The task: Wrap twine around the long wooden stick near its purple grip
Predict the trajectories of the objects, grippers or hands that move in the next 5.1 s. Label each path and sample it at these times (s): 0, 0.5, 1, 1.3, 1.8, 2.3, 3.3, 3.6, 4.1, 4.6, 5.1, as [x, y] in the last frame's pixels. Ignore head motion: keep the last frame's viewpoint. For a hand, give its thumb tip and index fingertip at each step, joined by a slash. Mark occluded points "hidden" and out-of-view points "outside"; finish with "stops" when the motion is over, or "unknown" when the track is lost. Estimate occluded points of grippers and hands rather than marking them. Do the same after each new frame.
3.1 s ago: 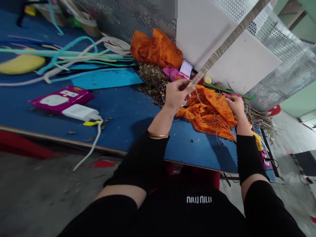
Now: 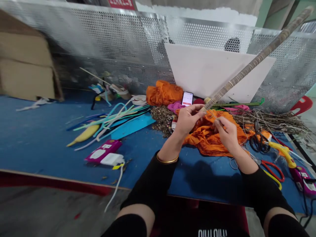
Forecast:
long wooden stick with purple grip: [247, 70] [245, 102] [244, 108] [245, 114] [250, 122] [250, 124] [238, 104] [235, 98] [239, 105] [244, 112] [249, 118]
length of thin twine: [215, 118] [220, 127] [225, 131] [226, 134] [227, 136] [228, 134] [230, 128] [215, 124] [218, 124] [219, 124] [225, 129]
left hand: [209, 113]/[207, 108] [215, 119]/[214, 113] [214, 121]/[214, 118] [216, 125]/[216, 122] [218, 128]/[217, 125] [218, 128]/[220, 126] [200, 118]/[203, 114] [209, 116]/[211, 113] [216, 120]/[214, 116] [215, 122]/[214, 121] [217, 126]/[217, 124]
right hand: [212, 120]/[212, 129] [224, 119]/[222, 134] [225, 122]/[221, 132] [230, 122]/[225, 128] [224, 116]/[220, 123] [224, 115]/[225, 125] [249, 109]/[249, 109] [210, 121]/[212, 127] [220, 116]/[222, 127] [222, 117]/[219, 124] [221, 115]/[218, 120]

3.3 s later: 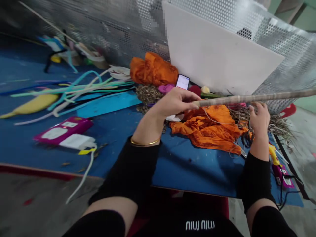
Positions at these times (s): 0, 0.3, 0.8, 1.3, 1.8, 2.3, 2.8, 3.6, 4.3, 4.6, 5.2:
long wooden stick with purple grip: [242, 99] [241, 92] [242, 100] [245, 109] [249, 115] [243, 120] [221, 109] [228, 105] [237, 84] [240, 90] [241, 102]
length of thin twine: [225, 123] [214, 117] [219, 117] [221, 118] [225, 123] [223, 127] [236, 117] [236, 111] [218, 115] [217, 118] [218, 122]
left hand: [198, 107]/[202, 104] [209, 107]/[211, 104] [215, 112]/[213, 108] [213, 115]/[212, 113] [214, 119]/[214, 117] [212, 118]/[216, 114] [197, 109]/[199, 106] [191, 109]/[192, 106] [212, 104]/[212, 105] [216, 109]/[215, 113] [216, 114]/[216, 117]
right hand: [247, 106]/[247, 107] [210, 112]/[209, 119] [224, 108]/[222, 120] [226, 110]/[220, 117] [224, 108]/[219, 112] [220, 106]/[220, 114] [261, 103]/[262, 112] [263, 104]/[266, 112] [218, 110]/[216, 118] [230, 109]/[220, 116] [222, 109]/[216, 118]

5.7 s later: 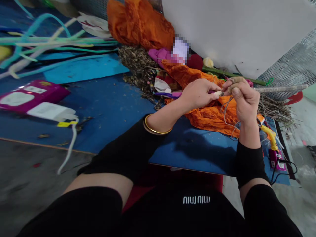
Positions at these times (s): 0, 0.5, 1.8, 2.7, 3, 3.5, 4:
long wooden stick with purple grip: [257, 90] [257, 95] [256, 97] [229, 87] [250, 64] [257, 66] [255, 63]
length of thin twine: [226, 109] [225, 109] [227, 109] [227, 93] [227, 90] [210, 96] [218, 94]
left hand: [218, 95]/[216, 100] [216, 95]/[220, 88] [217, 96]/[222, 94] [194, 77]/[189, 76] [207, 77]/[205, 73] [217, 85]/[220, 81] [220, 81]/[219, 80]

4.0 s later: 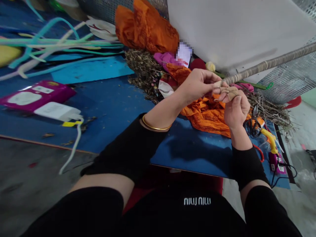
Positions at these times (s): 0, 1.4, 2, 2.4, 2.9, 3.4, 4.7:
long wooden stick with purple grip: [256, 70] [257, 96] [256, 102] [223, 81] [246, 84] [261, 66] hidden
length of thin twine: [221, 97] [227, 109] [228, 112] [243, 88] [255, 93] [223, 102] [232, 106]
left hand: [223, 86]/[222, 84] [219, 99]/[220, 97] [221, 102]/[223, 100] [197, 79]/[200, 76] [199, 82]/[202, 79] [219, 86]/[219, 85] unknown
right hand: [240, 94]/[221, 99] [235, 87]/[228, 97] [237, 85]/[232, 98] [289, 88]/[284, 98] [283, 94]/[280, 103] [224, 90]/[222, 91] [230, 90]/[226, 92]

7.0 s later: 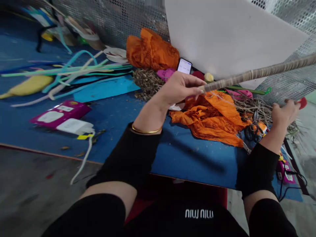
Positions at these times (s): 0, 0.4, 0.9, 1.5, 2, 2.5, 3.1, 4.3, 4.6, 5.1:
long wooden stick with purple grip: [247, 76] [252, 74] [250, 73] [251, 85] [248, 89] [249, 101] [249, 108] [243, 76] [250, 70] [251, 79]
length of thin twine: [237, 99] [215, 109] [223, 103] [223, 110] [222, 107] [217, 96] [216, 97] [235, 99] [223, 111] [220, 104]
left hand: [203, 93]/[206, 90] [217, 96]/[218, 96] [223, 98]/[221, 99] [219, 104]/[221, 101] [216, 106]/[216, 105] [216, 109]/[216, 110] [215, 111]/[219, 110] [195, 94]/[198, 89] [211, 97]/[212, 93] [220, 101]/[217, 100]

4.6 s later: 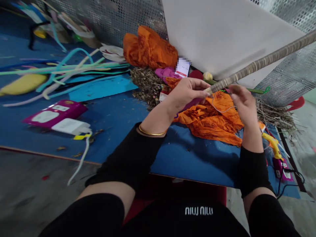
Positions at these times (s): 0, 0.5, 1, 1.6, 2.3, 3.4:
long wooden stick with purple grip: [249, 69] [250, 79] [251, 88] [248, 96] [247, 104] [223, 92]
length of thin twine: [222, 110] [220, 103] [222, 109] [223, 107] [219, 95] [241, 96]
left hand: [210, 96]/[211, 92] [219, 100]/[217, 99] [216, 105]/[218, 105] [215, 108]/[214, 111] [215, 109]/[217, 104] [197, 94]/[201, 88]
right hand: [230, 95]/[229, 90] [235, 94]/[226, 103] [229, 92]/[226, 106] [223, 95]/[222, 105] [221, 94]/[223, 104] [275, 94]/[274, 100]

